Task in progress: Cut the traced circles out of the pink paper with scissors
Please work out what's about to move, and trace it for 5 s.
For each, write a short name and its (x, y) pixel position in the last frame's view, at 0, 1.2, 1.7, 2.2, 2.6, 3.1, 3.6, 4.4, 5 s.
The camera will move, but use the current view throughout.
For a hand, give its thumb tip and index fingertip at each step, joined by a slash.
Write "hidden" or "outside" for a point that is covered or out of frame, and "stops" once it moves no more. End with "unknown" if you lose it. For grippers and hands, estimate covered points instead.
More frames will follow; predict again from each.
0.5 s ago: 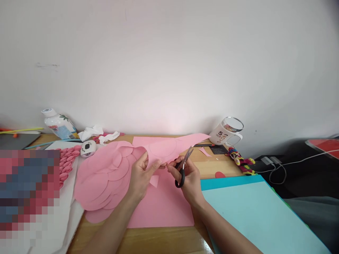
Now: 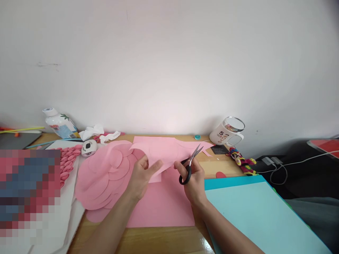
pink paper sheet with traced circles: (160, 152) (147, 142) (151, 142) (155, 142) (155, 143) hidden hidden (158, 143) (158, 142)
black-handled scissors: (189, 164) (170, 176) (174, 174) stops
left hand: (163, 162)/(163, 155) (158, 161)/(156, 157) unknown
right hand: (177, 162)/(182, 168) (160, 183)/(166, 183) (162, 180)/(169, 175) (163, 179)/(174, 174) (163, 178)/(173, 174) (163, 177)/(173, 173) (163, 176)/(170, 173) (165, 177)/(171, 171) (165, 176)/(175, 175)

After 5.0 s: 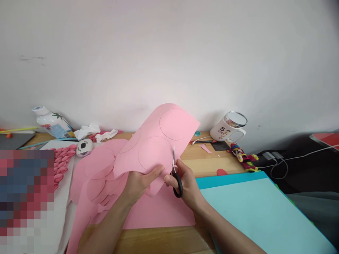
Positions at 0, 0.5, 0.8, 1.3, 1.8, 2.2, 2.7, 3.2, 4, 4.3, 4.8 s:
pink paper sheet with traced circles: (155, 141) (156, 142) (157, 141) (157, 141) (157, 141) (158, 142) (160, 142) (160, 142) (159, 143) (159, 144) (161, 146)
left hand: (162, 165)/(159, 156) (163, 165)/(159, 155) (163, 165)/(157, 153) (161, 166)/(155, 153) (161, 166)/(158, 155) (160, 165)/(160, 158) (159, 166)/(161, 160) (158, 166)/(160, 162) (155, 165)/(158, 154) (155, 166)/(157, 154) (155, 171)/(158, 157)
right hand: (163, 177)/(174, 174) (162, 181)/(174, 174) (162, 183)/(173, 172) (162, 181)/(173, 173) (162, 179)/(172, 174) (163, 177)/(172, 176) (163, 182)/(166, 163) (164, 182)/(166, 164) (162, 182)/(169, 172) (162, 184)/(169, 171) (162, 185)/(174, 179)

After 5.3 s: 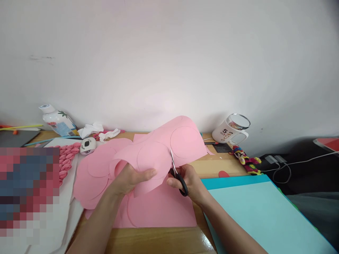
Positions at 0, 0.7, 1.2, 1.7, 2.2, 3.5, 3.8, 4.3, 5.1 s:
pink paper sheet with traced circles: (163, 145) (162, 146) (172, 148) (167, 147) (163, 148) (165, 142) (163, 147) (158, 154) (159, 150)
black-handled scissors: (175, 172) (174, 173) (185, 167) (178, 169) (173, 173) (172, 169) (170, 175) (168, 176) (171, 171)
left hand: (157, 170)/(160, 156) (154, 170)/(158, 155) (151, 162)/(162, 163) (158, 156)/(169, 157) (156, 154)/(155, 146) (157, 159)/(156, 158) unknown
right hand: (165, 183)/(177, 181) (164, 184)/(178, 184) (172, 167)/(178, 176) (166, 171)/(170, 172) (165, 177)/(166, 171) (164, 170)/(164, 177) (163, 179)/(164, 186) (160, 181)/(161, 177) (162, 180)/(164, 174)

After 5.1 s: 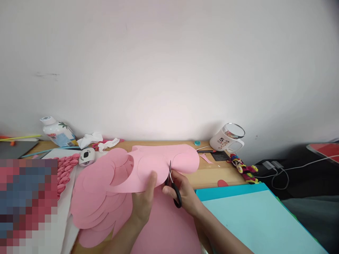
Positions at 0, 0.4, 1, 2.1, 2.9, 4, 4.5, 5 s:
left hand: (154, 172)/(143, 158) (153, 175)/(142, 161) (155, 175)/(145, 162) (156, 176)/(148, 165) (155, 175)/(147, 163) (155, 174)/(144, 161) (154, 174)/(143, 161) (158, 174)/(146, 160)

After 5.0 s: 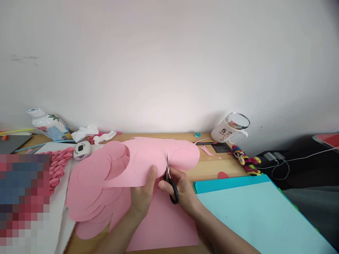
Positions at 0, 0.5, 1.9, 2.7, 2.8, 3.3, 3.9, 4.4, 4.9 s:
right hand: (159, 186)/(165, 182) (160, 187)/(166, 183) (159, 187)/(165, 183) (158, 188)/(165, 182) (159, 187)/(165, 181) (160, 188)/(165, 182) (160, 187)/(165, 183) (160, 185)/(166, 184) (161, 186)/(160, 177)

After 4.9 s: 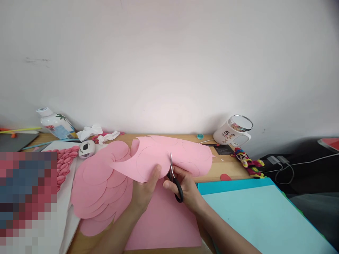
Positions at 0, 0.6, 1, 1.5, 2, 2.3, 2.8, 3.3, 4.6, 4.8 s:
right hand: (164, 186)/(163, 176) (164, 186)/(168, 182) (163, 185)/(169, 183) (162, 186)/(168, 184) (162, 187)/(165, 180) (162, 189)/(166, 181) stops

